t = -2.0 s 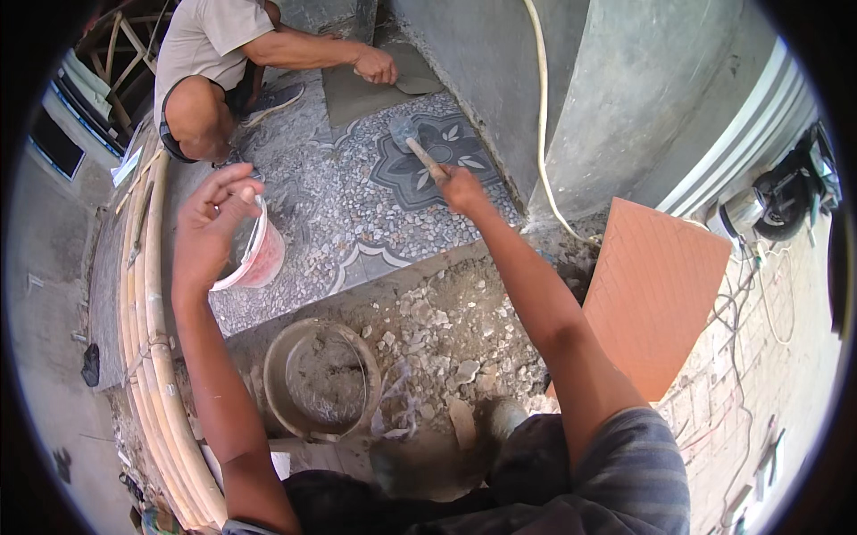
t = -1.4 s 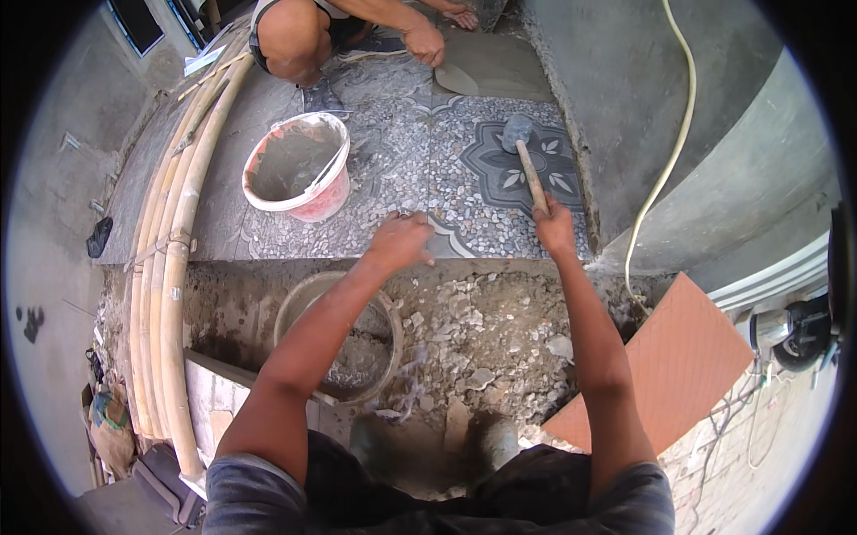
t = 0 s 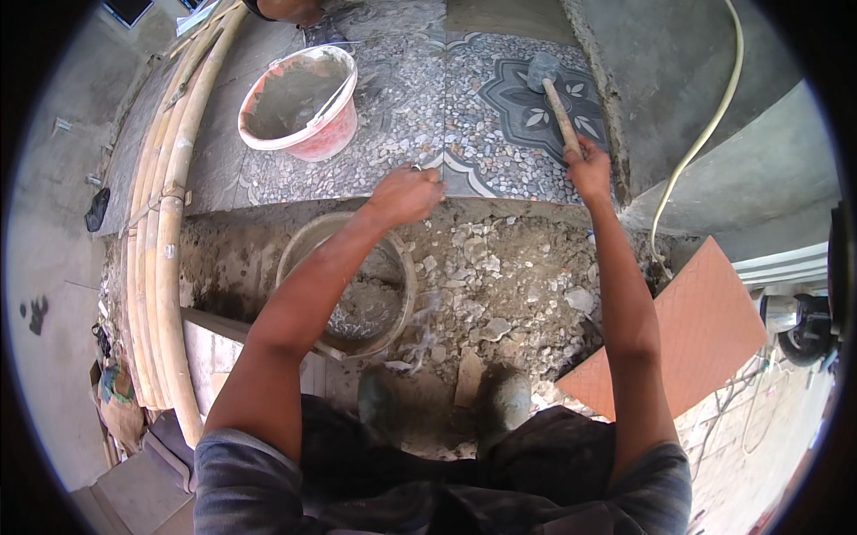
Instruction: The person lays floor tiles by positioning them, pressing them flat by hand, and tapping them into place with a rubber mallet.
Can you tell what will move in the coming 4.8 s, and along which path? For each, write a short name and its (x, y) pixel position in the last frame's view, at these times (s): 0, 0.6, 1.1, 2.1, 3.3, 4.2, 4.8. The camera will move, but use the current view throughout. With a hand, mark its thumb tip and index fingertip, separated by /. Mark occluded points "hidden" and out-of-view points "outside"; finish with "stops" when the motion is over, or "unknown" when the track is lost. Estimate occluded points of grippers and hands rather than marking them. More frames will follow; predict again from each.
rubber mallet with wooden handle: (556, 103) (559, 107) (567, 102) (564, 101) (559, 103) (585, 103) (549, 96)
left hand: (439, 202)/(440, 191) (445, 199)/(438, 196) (448, 198)/(472, 215) (456, 193)/(462, 196) (450, 189)/(454, 202) (441, 192)/(447, 205) (522, 148)/(514, 156)
right hand: (566, 148)/(575, 139) (568, 150)/(578, 140) (585, 149)/(590, 139) (578, 142)/(583, 135) (565, 134)/(571, 129) (579, 135)/(589, 128) (553, 151)/(568, 127)

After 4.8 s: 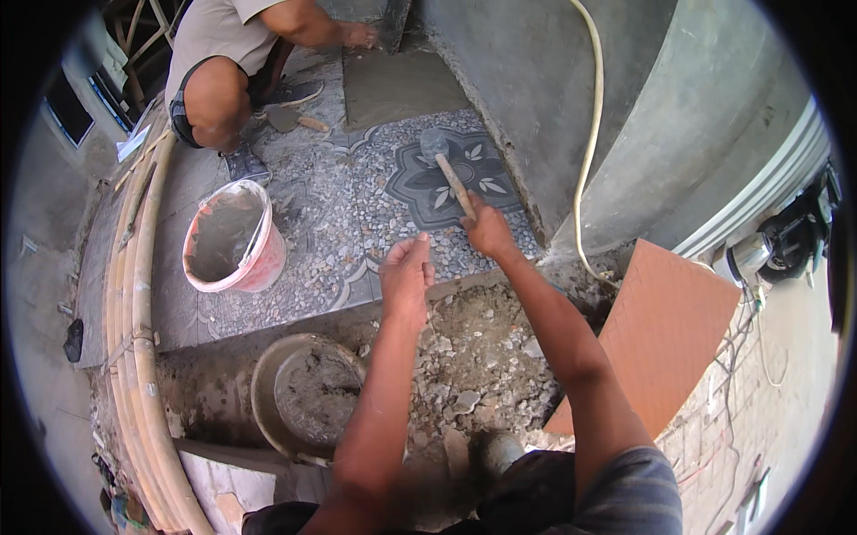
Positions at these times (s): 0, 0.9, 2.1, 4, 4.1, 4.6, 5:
rubber mallet with wooden handle: (447, 170) (419, 147) (348, 214) (352, 272) (407, 234) (385, 214) (287, 76)
left hand: (427, 236)/(422, 246) (240, 158)/(247, 137) (191, 197)/(197, 180) (189, 206)/(198, 174) (187, 206)/(195, 175) (206, 200)/(215, 168) (203, 210)/(212, 177)
right hand: (466, 221)/(474, 192) (457, 170)/(458, 167) (440, 225)/(444, 203) (488, 271)/(487, 243) (506, 248)/(507, 228) (450, 210)/(457, 197) (411, 163)/(431, 145)

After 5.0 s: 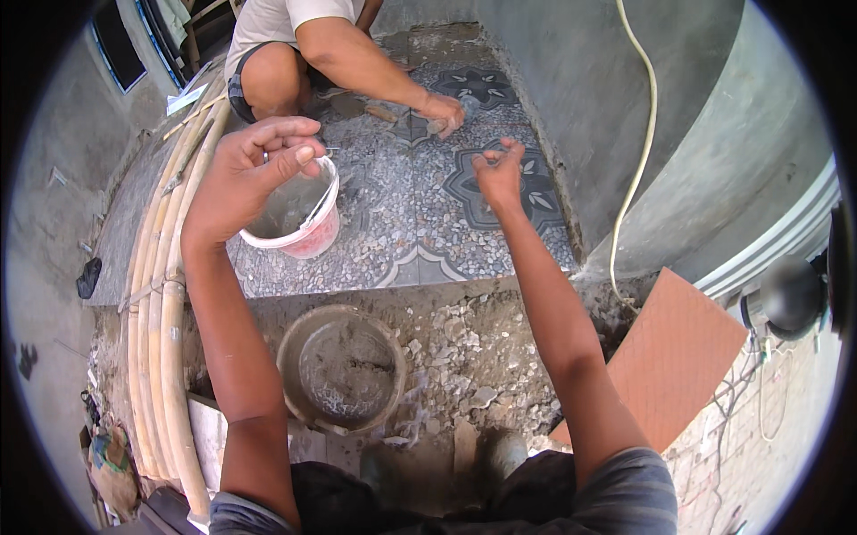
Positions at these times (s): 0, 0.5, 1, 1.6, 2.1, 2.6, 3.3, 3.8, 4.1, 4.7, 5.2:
left hand: (304, 160)/(313, 134) (296, 146)/(305, 121) (292, 150)/(302, 125) (287, 153)/(294, 124) (290, 150)/(300, 121) (296, 151)/(307, 124) (302, 153)/(311, 126) (301, 150)/(313, 122) (304, 150)/(316, 124) (295, 148)/(306, 126) (269, 147)/(280, 126)
right hand: (474, 166)/(494, 152) (494, 208)/(505, 194) (487, 234)/(500, 217) (487, 235)/(501, 217) (492, 234)/(505, 217) (485, 233)/(500, 210) (449, 242)/(457, 219) (442, 239)/(455, 211) (446, 236)/(467, 209) (398, 250)/(415, 218) (486, 214)/(505, 192)

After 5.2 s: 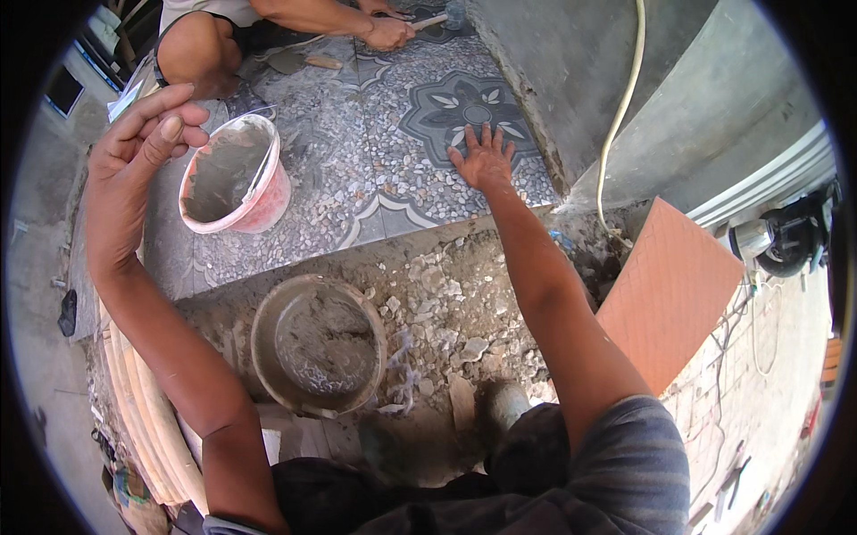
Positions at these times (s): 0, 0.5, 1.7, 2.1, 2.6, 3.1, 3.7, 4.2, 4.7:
left hand: (175, 119)/(189, 93) (218, 108)/(232, 81) (199, 122)/(210, 98) (232, 119)/(242, 96) (229, 106)/(242, 81) (220, 109)/(234, 84) (205, 115)/(221, 88) (204, 113)/(218, 87) (191, 113)/(209, 85)
right hand: (451, 150)/(469, 125) (329, 208)/(346, 172) (470, 157)/(489, 127) (405, 163)/(423, 132) (379, 186)/(388, 154) (365, 199)/(367, 167) (411, 171)/(420, 141) (465, 152)/(483, 128) (469, 152)/(486, 128)

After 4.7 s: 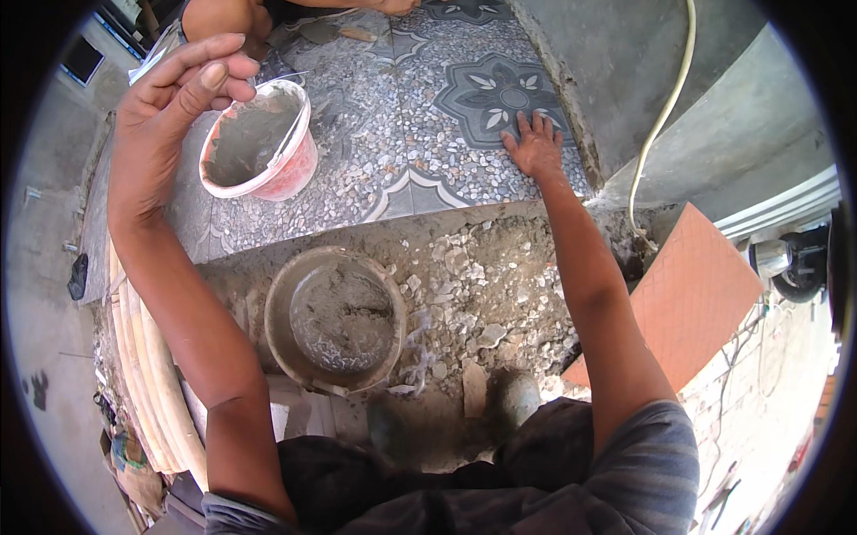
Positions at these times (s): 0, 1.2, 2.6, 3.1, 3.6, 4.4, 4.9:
right hand: (500, 135)/(518, 112) (363, 191)/(375, 154) (453, 168)/(474, 140) (449, 158)/(468, 132) (479, 147)/(497, 122) unknown

